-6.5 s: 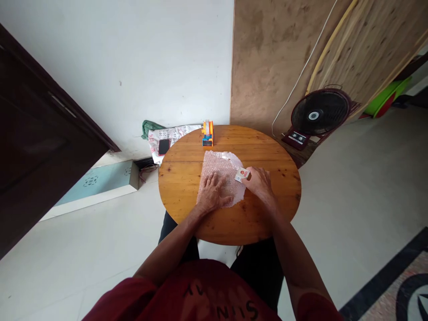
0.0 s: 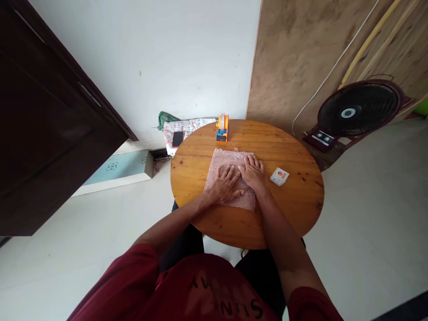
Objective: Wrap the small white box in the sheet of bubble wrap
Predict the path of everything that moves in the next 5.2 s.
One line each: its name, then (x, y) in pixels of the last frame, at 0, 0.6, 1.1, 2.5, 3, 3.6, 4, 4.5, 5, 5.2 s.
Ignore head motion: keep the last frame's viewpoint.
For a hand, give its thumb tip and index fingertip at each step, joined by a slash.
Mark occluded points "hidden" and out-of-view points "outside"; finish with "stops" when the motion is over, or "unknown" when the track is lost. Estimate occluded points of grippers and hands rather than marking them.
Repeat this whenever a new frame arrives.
left hand: (245, 194)/(242, 175) (252, 230)/(255, 209) (244, 223)/(246, 202) (233, 176)/(232, 164) (236, 179)/(234, 166) (236, 179)/(234, 166) (235, 179)/(234, 166) (235, 179)/(235, 166) (244, 188)/(246, 169) (244, 190)/(246, 169)
right hand: (240, 166)/(245, 157) (240, 166)/(245, 157) (241, 166)/(245, 157) (240, 166)/(245, 157) (242, 165)/(246, 157) (246, 172)/(249, 162) (243, 183)/(242, 172) (244, 190)/(245, 175) (244, 189)/(246, 177) (255, 184)/(255, 175)

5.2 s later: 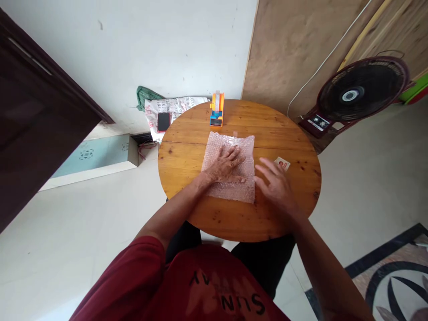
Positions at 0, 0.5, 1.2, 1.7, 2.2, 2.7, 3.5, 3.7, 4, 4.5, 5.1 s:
small white box: (282, 164) (279, 166) (241, 153) (240, 158) (228, 167) (228, 167) (232, 170) stops
left hand: (243, 181)/(244, 157) (243, 181)/(244, 158) (239, 176)/(244, 156) (222, 152)/(229, 141) (219, 170)/(223, 156) (218, 170)/(221, 154) (217, 170)/(222, 155) (216, 170)/(222, 156) (214, 170)/(218, 157) (214, 201)/(217, 187) (220, 181)/(221, 182)
right hand: (256, 175)/(255, 165) (275, 169)/(280, 158) (247, 153)/(243, 150) (240, 160)/(239, 150) (231, 172)/(226, 153) (233, 171)/(228, 156) (240, 157)/(241, 144) (251, 149)/(250, 144) (253, 149)/(252, 145) (247, 154)/(243, 150) (241, 185)/(235, 171)

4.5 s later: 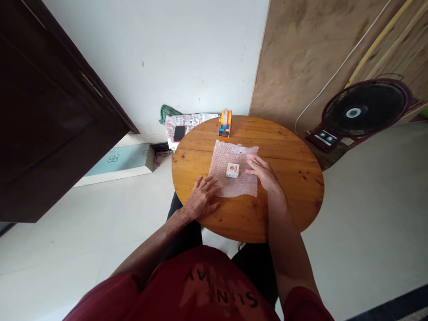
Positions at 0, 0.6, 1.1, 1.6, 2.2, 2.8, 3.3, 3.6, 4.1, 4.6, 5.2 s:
left hand: (218, 202)/(221, 189) (224, 183)/(225, 184) (227, 171)/(226, 172) (227, 166)/(226, 166) (229, 172)/(228, 168) (234, 171)/(232, 171) (232, 173)/(232, 171) (232, 173)/(233, 172) (231, 173)/(232, 172) (221, 174)/(221, 173) (221, 177)/(211, 173)
right hand: (248, 160)/(246, 157) (241, 186)/(238, 175) (245, 175)/(246, 178) (242, 165)/(244, 172) (244, 169)/(248, 176) (244, 168)/(246, 174) (243, 171)/(249, 176) (243, 170)/(244, 167) (236, 173)/(235, 177) (235, 176)/(235, 177) (234, 177)/(235, 178)

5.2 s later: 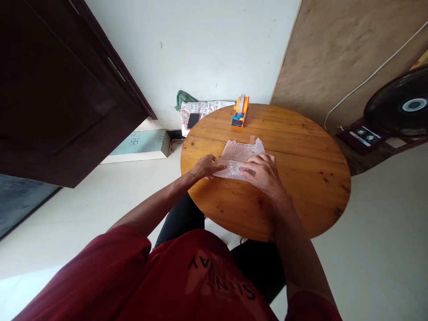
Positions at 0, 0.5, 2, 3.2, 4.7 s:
pink bubble wrap sheet: (239, 160) (242, 160) (246, 158) (252, 160) (253, 165)
left hand: (228, 169)/(218, 164) (229, 168)/(225, 168) (240, 164)/(240, 166) (244, 174)/(247, 171) (244, 178)/(248, 177)
right hand: (242, 170)/(242, 171) (241, 169)/(241, 171) (241, 170)/(242, 171) (257, 166)/(260, 161) (258, 174)/(260, 179)

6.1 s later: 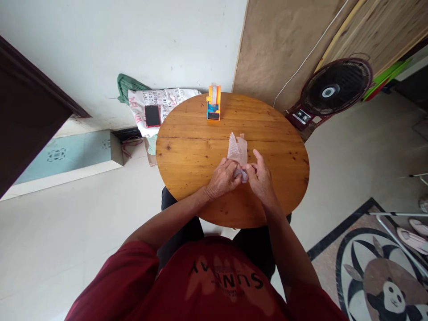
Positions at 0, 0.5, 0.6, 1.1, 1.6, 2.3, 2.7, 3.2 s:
left hand: (239, 174)/(240, 172) (238, 175)/(240, 174) (238, 175)/(239, 173) (240, 173)/(235, 174) (239, 174)/(235, 175) (233, 160)/(235, 163) (238, 143)/(235, 152) (239, 138)/(235, 144)
right hand: (248, 166)/(252, 149) (245, 176)/(246, 157) (244, 176)/(245, 158) (242, 178)/(241, 157) (244, 180)/(240, 159) (245, 183)/(241, 164) stops

